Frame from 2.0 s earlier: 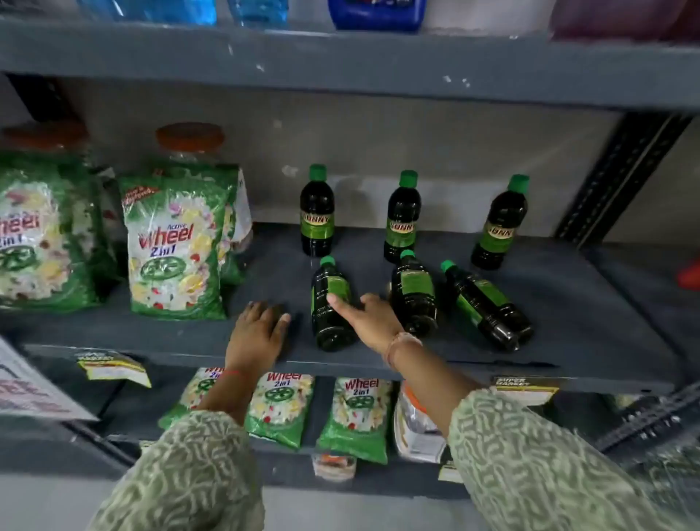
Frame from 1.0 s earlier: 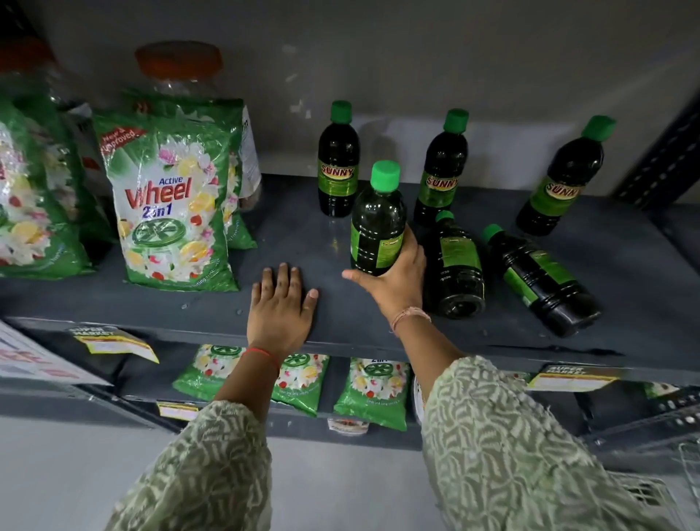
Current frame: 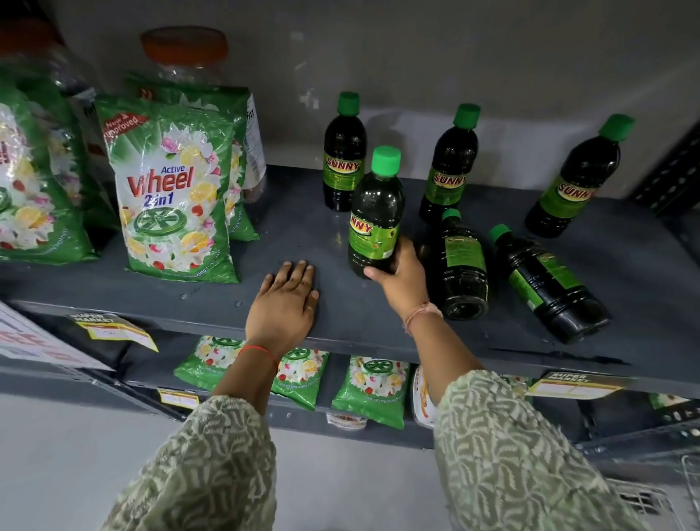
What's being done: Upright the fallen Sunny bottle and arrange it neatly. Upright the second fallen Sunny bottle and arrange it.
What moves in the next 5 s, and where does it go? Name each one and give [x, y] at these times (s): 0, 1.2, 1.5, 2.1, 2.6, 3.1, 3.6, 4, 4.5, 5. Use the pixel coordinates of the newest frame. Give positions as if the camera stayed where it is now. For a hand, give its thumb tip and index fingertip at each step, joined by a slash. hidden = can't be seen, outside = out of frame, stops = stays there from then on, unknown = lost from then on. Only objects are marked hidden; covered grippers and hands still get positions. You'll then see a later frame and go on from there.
dark Sunny bottle with green cap: [376, 216] [384, 265] [383, 273] stops
dark Sunny bottle with green cap: [459, 266] [459, 266] [459, 266] [461, 228] [466, 238] [463, 239] [461, 235] [464, 269] [464, 277] [462, 279]
dark Sunny bottle with green cap: [550, 286] [550, 286] [550, 286] [550, 286] [550, 286] [550, 286] [550, 286] [550, 286] [550, 286] [543, 273]
left hand: [314, 291]/[310, 262] [314, 289]/[308, 262] [315, 290]/[309, 263] [332, 290]/[324, 263] [331, 290]/[324, 263] [331, 289]/[323, 263] [332, 289]/[323, 265] [331, 290]/[325, 265] [333, 293]/[326, 266] [334, 295]/[327, 267]
right hand: [365, 270]/[385, 240] [359, 322]/[391, 295] [360, 333]/[417, 291] [419, 256]/[471, 241] [424, 280]/[485, 242] [418, 288]/[478, 255] [428, 288]/[460, 253] [431, 328]/[465, 287] [432, 346]/[478, 291] [512, 287]/[552, 276]

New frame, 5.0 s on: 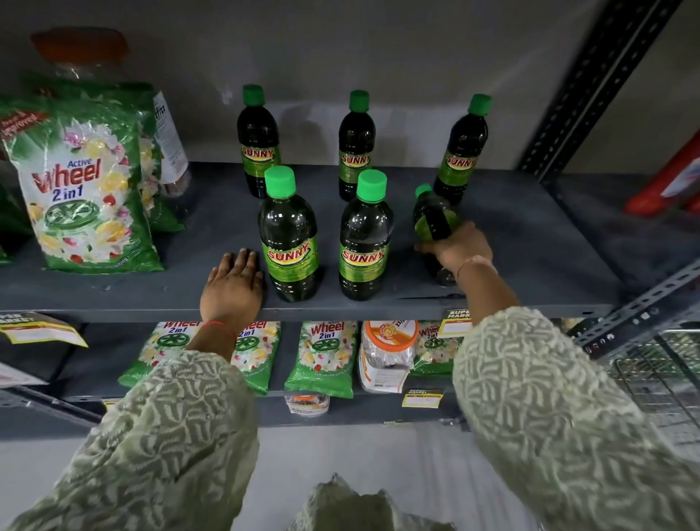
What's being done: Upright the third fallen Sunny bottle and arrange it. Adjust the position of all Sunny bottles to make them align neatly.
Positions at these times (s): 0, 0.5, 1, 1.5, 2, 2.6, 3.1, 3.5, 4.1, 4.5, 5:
dark Sunny bottle with green cap: [365, 239] [365, 239] [365, 239] [365, 239] [365, 239] [365, 239] [365, 239] [361, 239] [396, 238] stops
dark Sunny bottle with green cap: [437, 231] [441, 207] [435, 210] [433, 214] [441, 234] [442, 241] [444, 240] [447, 242] [512, 239] stops
left hand: [259, 271]/[252, 247] [258, 272]/[251, 249] [258, 270]/[251, 248] [258, 270]/[251, 247] [259, 270]/[252, 246] [258, 269]/[251, 247] [339, 304]/[316, 296] [381, 292]/[349, 267] [412, 290]/[387, 266] [410, 290]/[382, 264] [312, 286]/[271, 268]
right hand: [413, 245]/[447, 233] [411, 248]/[453, 222] [413, 256]/[444, 223] [419, 261]/[451, 221] [414, 282]/[446, 254] [414, 293]/[447, 262] [410, 294]/[451, 254] [420, 293]/[456, 258] [477, 289]/[508, 262] [472, 297]/[536, 264] [373, 296]/[401, 261]

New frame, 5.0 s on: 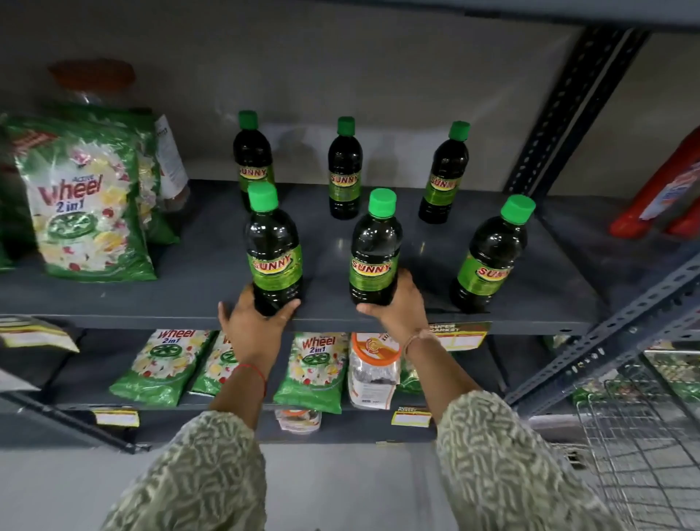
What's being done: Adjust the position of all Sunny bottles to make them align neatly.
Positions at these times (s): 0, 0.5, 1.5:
dark Sunny bottle with green cap: [272, 252] [225, 248] [224, 246]
dark Sunny bottle with green cap: [376, 251] [359, 252] [357, 250]
left hand: [296, 297]/[258, 279] [255, 294]/[221, 284] [249, 292]/[212, 273]
right hand: [356, 308]/[384, 275] [339, 306]/[370, 277] [343, 306]/[366, 272]

